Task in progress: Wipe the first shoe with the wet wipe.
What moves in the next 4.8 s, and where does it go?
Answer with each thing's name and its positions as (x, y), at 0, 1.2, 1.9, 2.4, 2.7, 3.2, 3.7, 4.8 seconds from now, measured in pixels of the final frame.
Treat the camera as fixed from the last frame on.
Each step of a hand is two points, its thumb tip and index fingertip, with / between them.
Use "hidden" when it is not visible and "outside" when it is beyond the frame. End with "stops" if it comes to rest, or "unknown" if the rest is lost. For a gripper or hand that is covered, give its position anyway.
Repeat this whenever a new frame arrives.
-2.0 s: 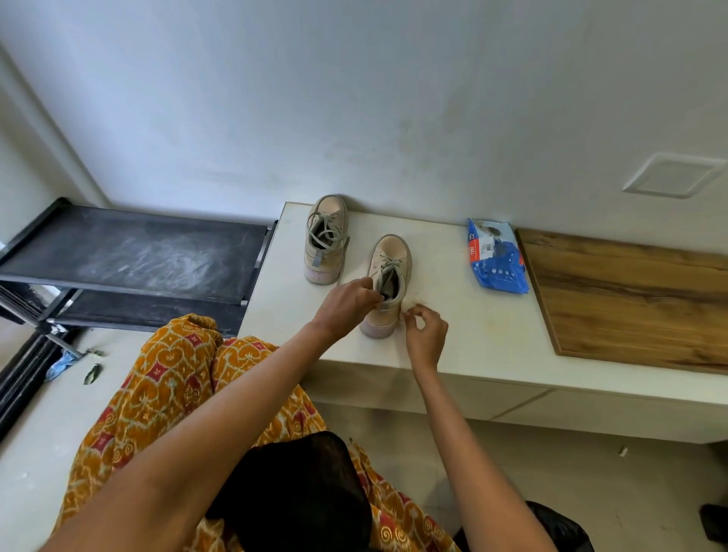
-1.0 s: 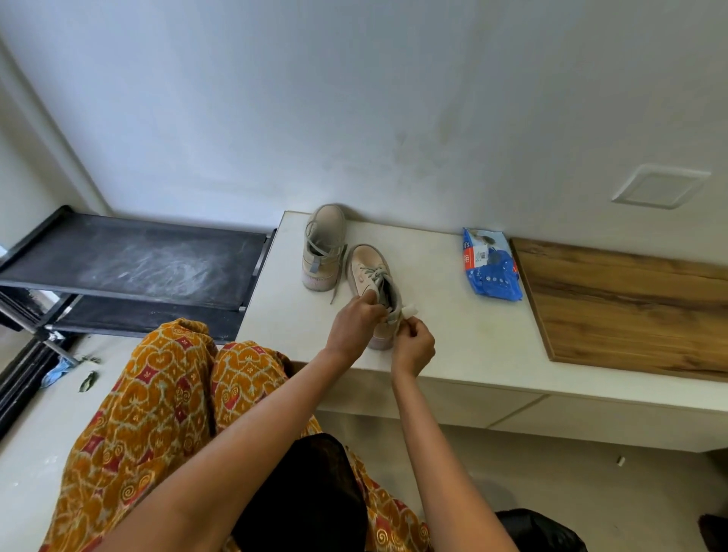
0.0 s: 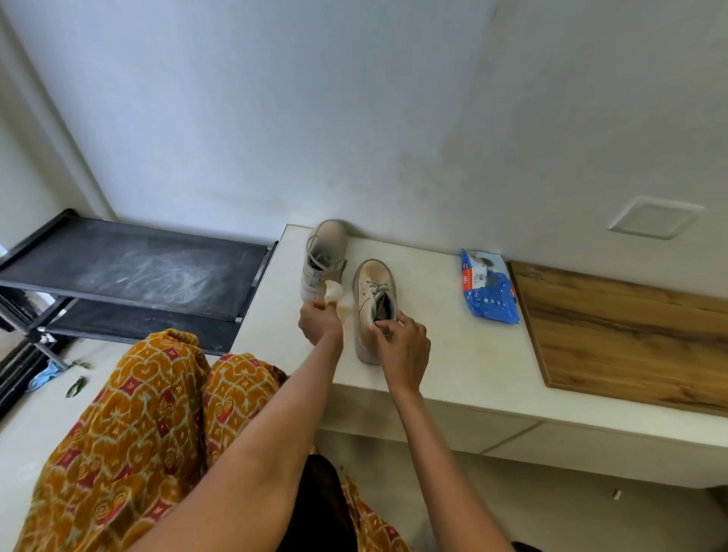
crumpled wet wipe: (331, 293) (357, 313) (367, 305) (356, 302) (362, 328) (367, 316) (374, 293) (356, 329)
left hand: (333, 302)/(329, 306) (353, 322)/(353, 328) (362, 312)/(362, 307) (350, 309)/(351, 300) (356, 336)/(357, 327) (358, 326)/(360, 316) (361, 299)/(365, 291) (348, 335)/(349, 328)
right hand: (372, 328)/(377, 323) (371, 330)/(376, 325) (372, 330)/(376, 326) (374, 331)/(391, 316) (374, 328)/(390, 315) (380, 331)/(392, 315) (377, 329)/(390, 317) (371, 332)/(385, 326)

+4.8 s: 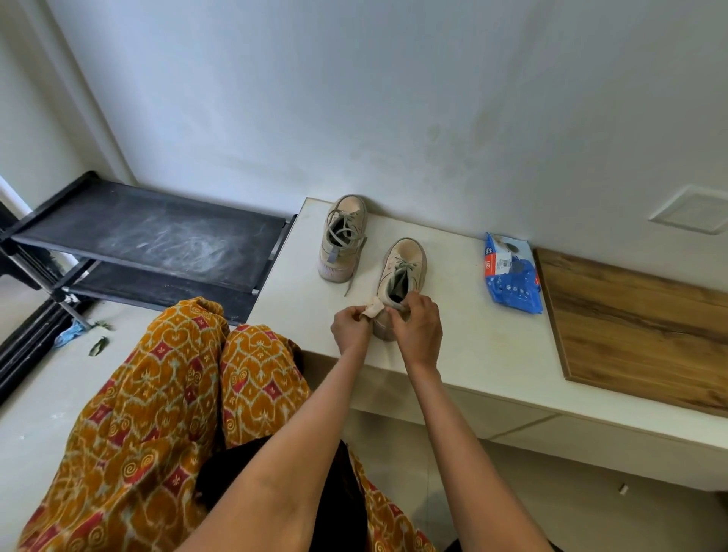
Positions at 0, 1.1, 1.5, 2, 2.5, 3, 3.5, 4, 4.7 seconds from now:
beige lace-up sneaker: (400, 283) (404, 285) (406, 285) (407, 284) (414, 297) (410, 295) (406, 293) (415, 291) (410, 288)
crumpled wet wipe: (373, 308) (417, 311) (401, 329) (410, 307) (407, 319) (434, 295) (431, 276) (448, 284) (448, 282)
left hand: (365, 314)/(365, 307) (397, 303)/(403, 295) (396, 308)/(400, 301) (394, 305)/(395, 301) (373, 316)/(386, 304) (363, 304)/(376, 301) (382, 321)/(381, 282) (390, 309)/(384, 271) (384, 302)/(383, 283)
right hand: (389, 312)/(403, 307) (422, 310)/(420, 310) (411, 329)/(416, 328) (413, 316)/(417, 311) (418, 325)/(418, 319) (452, 296)/(448, 292) (448, 274)/(442, 268) (458, 290)/(457, 287) (459, 287)/(459, 287)

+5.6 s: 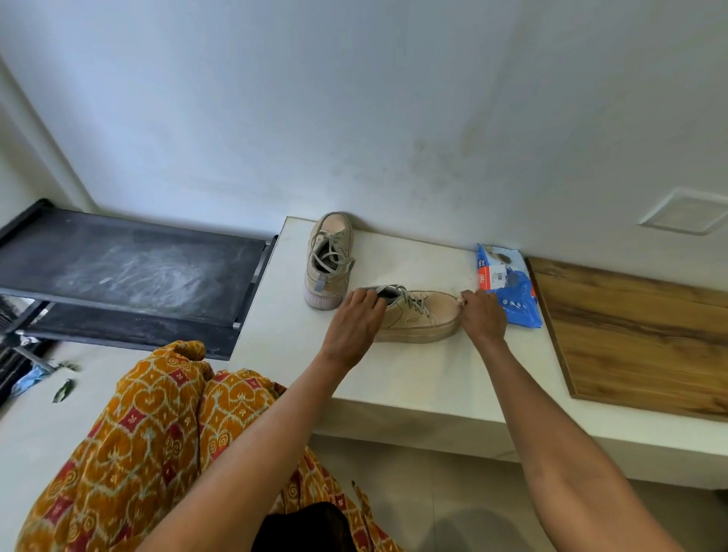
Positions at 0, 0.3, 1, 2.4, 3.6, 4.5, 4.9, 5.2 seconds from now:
beige lace-up sneaker: (411, 315) (409, 318) (395, 325) (419, 333) (427, 288) (426, 286) (432, 270) (432, 264)
crumpled wet wipe: (461, 300) (461, 318) (431, 329) (414, 374) (396, 255) (416, 341) (392, 292) (386, 298)
left hand: (362, 320)/(377, 313) (367, 329)/(380, 322) (359, 328)/(368, 314) (414, 370)/(409, 376) (394, 271)/(396, 265) (404, 342)/(408, 334) (385, 296)/(386, 285) (379, 304)/(381, 296)
right hand: (469, 301)/(468, 297) (465, 321)/(463, 322) (438, 331)/(436, 334) (417, 371)/(416, 363) (437, 315)/(441, 304) (427, 321)/(454, 299) (422, 293)/(440, 289) (405, 291)/(414, 274)

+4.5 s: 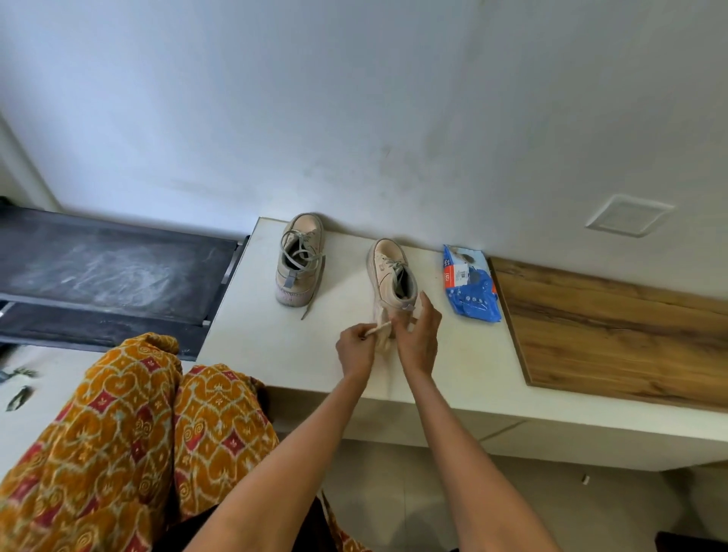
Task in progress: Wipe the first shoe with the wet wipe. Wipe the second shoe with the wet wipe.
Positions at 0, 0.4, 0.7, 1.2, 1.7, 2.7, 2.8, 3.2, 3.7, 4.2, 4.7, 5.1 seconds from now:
beige lace-up sneaker: (392, 282) (400, 269) (399, 262) (400, 275) stops
crumpled wet wipe: (382, 333) (358, 285) (352, 290) (350, 328) (330, 292) (336, 318) (337, 321) (339, 331) stops
left hand: (372, 336)/(376, 328) (353, 292)/(355, 282) (348, 300)/(349, 292) (310, 323)/(319, 312) (280, 293)/(282, 290) (291, 262)/(289, 266) (288, 256)/(287, 262) (285, 229)/(273, 226) (294, 259)/(299, 261) (288, 241)/(284, 247) (297, 259)/(301, 252) (288, 274)/(296, 270)
right hand: (393, 314)/(418, 293) (389, 289)/(406, 285) (372, 286)/(381, 270) (364, 324)/(366, 326) (336, 294)/(337, 282) (331, 284)/(328, 285) (336, 284)/(333, 282) (315, 209)/(317, 203) (309, 254)/(305, 258) (298, 241)/(300, 235) (312, 260)/(304, 254) (348, 317)/(356, 302)

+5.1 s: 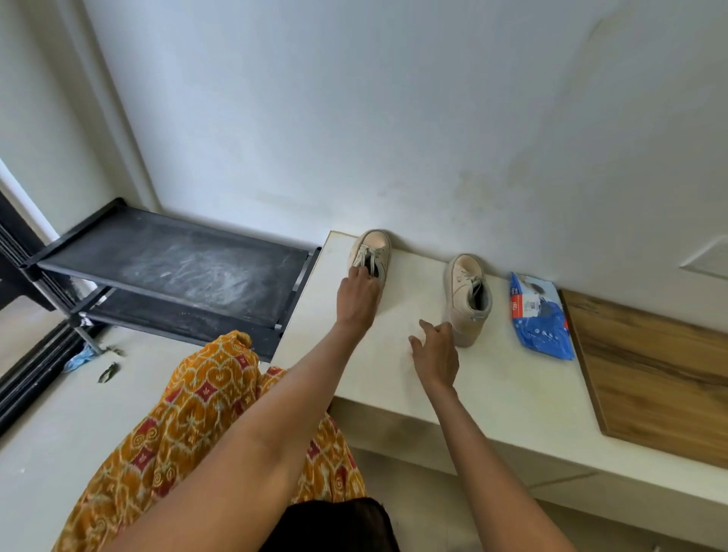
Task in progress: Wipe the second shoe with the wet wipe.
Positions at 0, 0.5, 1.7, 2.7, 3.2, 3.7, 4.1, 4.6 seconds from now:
beige lace-up sneaker: (370, 266) (367, 312) (362, 312) (360, 301) (361, 301) (361, 299) (364, 299) (367, 299)
crumpled wet wipe: (414, 352) (402, 342) (342, 302) (367, 298) (383, 302) (382, 284) (391, 289) (395, 275)
left hand: (362, 290)/(368, 286) (316, 313)/(320, 312) (345, 336)/(335, 293) (341, 332)/(339, 285) (341, 336)/(339, 283) (344, 326)/(341, 282) (346, 321)/(344, 278) (347, 322)/(348, 280)
right hand: (414, 337)/(422, 324) (407, 342)/(408, 343) (350, 290)/(353, 289) (377, 313)/(377, 309) (390, 318)/(387, 311) (386, 299)/(389, 298) (396, 301)/(395, 301) (396, 295)/(396, 287)

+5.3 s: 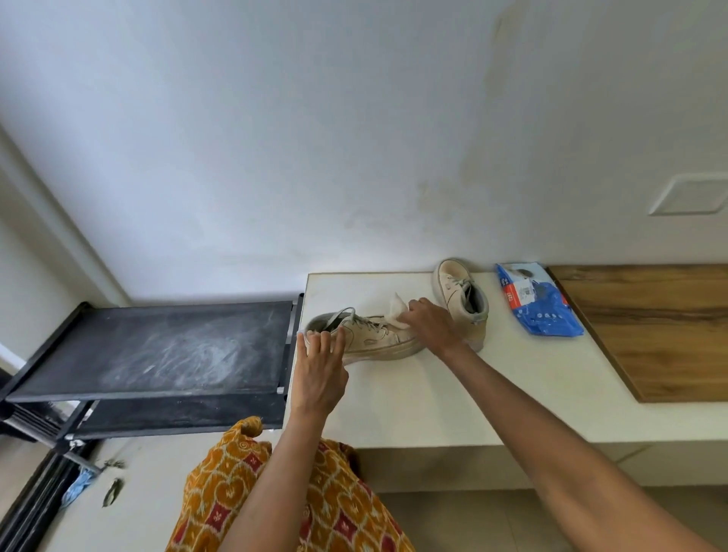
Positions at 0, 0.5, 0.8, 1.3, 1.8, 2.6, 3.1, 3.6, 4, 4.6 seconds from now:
beige lace-up sneaker: (367, 338) (369, 338) (369, 341) (371, 355) (376, 361) (373, 362) (375, 363) (379, 362) (378, 363) (377, 356)
crumpled wet wipe: (396, 312) (403, 317) (402, 327) (401, 346) (379, 343) (393, 349) (400, 352) (385, 347) stops
left hand: (335, 374)/(333, 334) (334, 373)/(335, 333) (334, 376)/(337, 339) (345, 364)/(344, 333) (356, 377)/(349, 331) (355, 371)/(350, 331) (355, 370)/(350, 331) (377, 371)/(372, 331) (372, 368)/(371, 328) (372, 361)/(364, 325)
right hand: (415, 319)/(401, 319) (427, 318)/(413, 317) (425, 344)/(414, 338) (414, 368)/(405, 364) (383, 345)/(380, 343) (395, 353)/(392, 352) (408, 355)/(399, 350) (395, 353)/(395, 352) (376, 325)/(371, 329) (395, 352)/(386, 345)

